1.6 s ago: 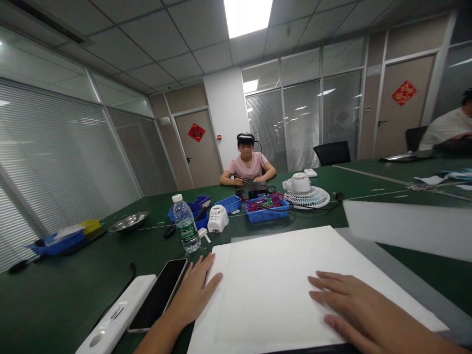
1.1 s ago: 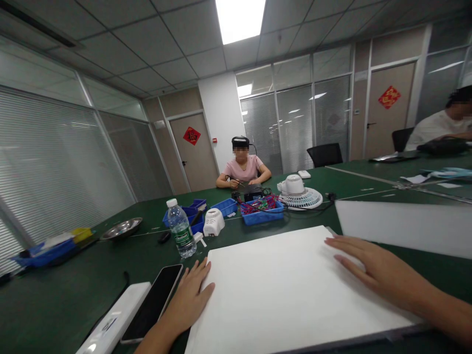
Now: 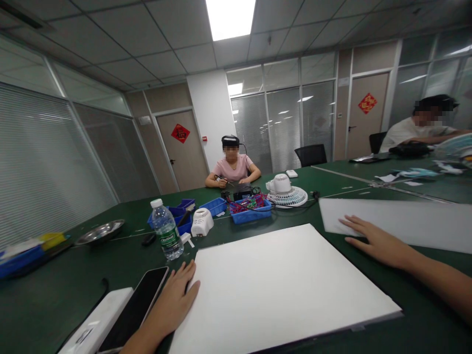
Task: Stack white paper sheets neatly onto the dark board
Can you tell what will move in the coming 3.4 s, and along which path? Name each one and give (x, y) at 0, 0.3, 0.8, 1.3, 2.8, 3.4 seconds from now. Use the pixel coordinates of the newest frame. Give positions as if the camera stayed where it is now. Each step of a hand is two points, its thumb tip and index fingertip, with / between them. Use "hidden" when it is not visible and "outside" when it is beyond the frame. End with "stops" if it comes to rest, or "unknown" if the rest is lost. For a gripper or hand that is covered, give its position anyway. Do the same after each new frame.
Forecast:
translucent white sheet: (398, 223) (396, 225) (341, 267) (280, 279) (218, 301) hidden
translucent white sheet: hidden hidden (373, 221) (373, 221) (304, 269) (272, 281)
right hand: (345, 240)/(339, 224) (358, 236)/(353, 236) (317, 280)/(305, 265) (302, 302)/(293, 287) (298, 300)/(288, 280) (305, 291)/(299, 272)

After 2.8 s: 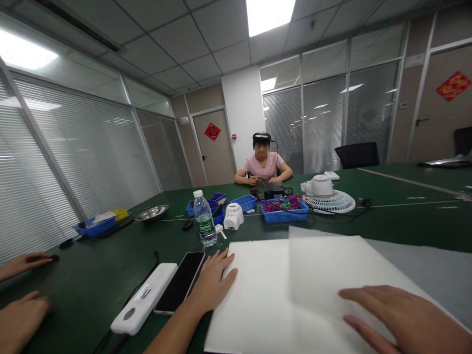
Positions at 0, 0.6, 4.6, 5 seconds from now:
translucent white sheet: (376, 285) (325, 289) outside outside
right hand: (362, 319)/(346, 292) (368, 310)/(357, 286) unknown

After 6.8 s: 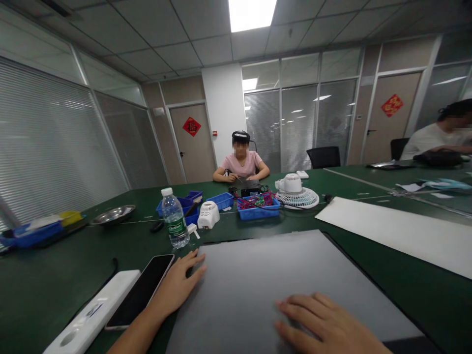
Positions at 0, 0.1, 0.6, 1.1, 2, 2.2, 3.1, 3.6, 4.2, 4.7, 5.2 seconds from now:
translucent white sheet: hidden hidden hidden hidden hidden (452, 236) (452, 236) (452, 236) (403, 263) (298, 283) (309, 282)
translucent white sheet: hidden (413, 237) (413, 237) (413, 237) (429, 251) (429, 261) (278, 287) (269, 288) (269, 288) hidden hidden
left hand: (206, 267)/(206, 255) (207, 269)/(208, 255) (205, 270)/(206, 255) (204, 271)/(204, 256) (204, 270)/(205, 256) (203, 270)/(204, 256) (208, 278)/(204, 251) (205, 276)/(204, 255) (204, 274)/(200, 258) (205, 267)/(201, 256) (206, 267)/(201, 254)
right hand: (297, 350)/(281, 325) (298, 352)/(284, 328) (316, 286)/(320, 273) (350, 243)/(348, 235) (356, 247)/(357, 242) (372, 244)/(362, 236) (301, 334)/(308, 320) (356, 243)/(351, 228) (348, 253)/(346, 249) (305, 348)/(291, 316) (319, 340)/(293, 292)

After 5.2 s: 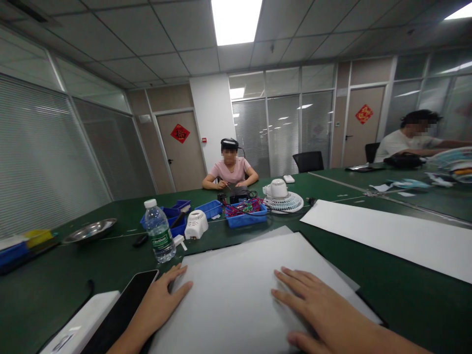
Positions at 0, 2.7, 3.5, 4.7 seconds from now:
opaque white sheet: (391, 234) hidden (246, 290) (250, 283)
left hand: (190, 281)/(185, 267) (186, 285)/(187, 268) (181, 285)/(182, 266) (168, 285)/(181, 267)

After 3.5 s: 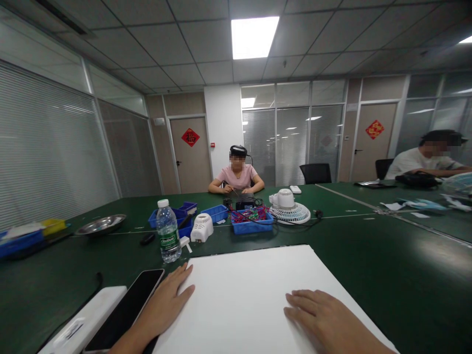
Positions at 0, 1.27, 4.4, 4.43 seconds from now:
opaque white sheet: (258, 295) (262, 289) (439, 266) (439, 266)
left hand: (191, 285)/(191, 267) (180, 283)/(192, 267) (196, 289)/(199, 272) (196, 289)/(199, 272)
right hand: outside/(285, 315) outside/(297, 334) unknown

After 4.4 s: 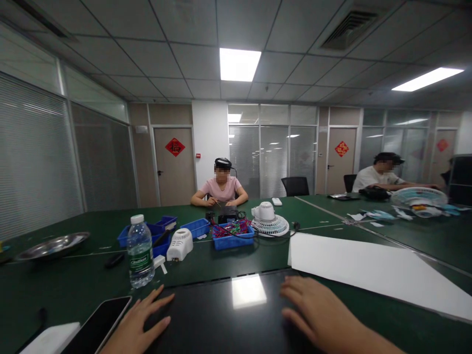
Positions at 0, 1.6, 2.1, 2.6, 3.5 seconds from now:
opaque white sheet: (376, 270) hidden hidden (232, 315) (232, 315)
left hand: (166, 317)/(171, 297) (150, 326)/(165, 294) (154, 321)/(164, 294) (157, 323)/(167, 299) (157, 317)/(160, 299)

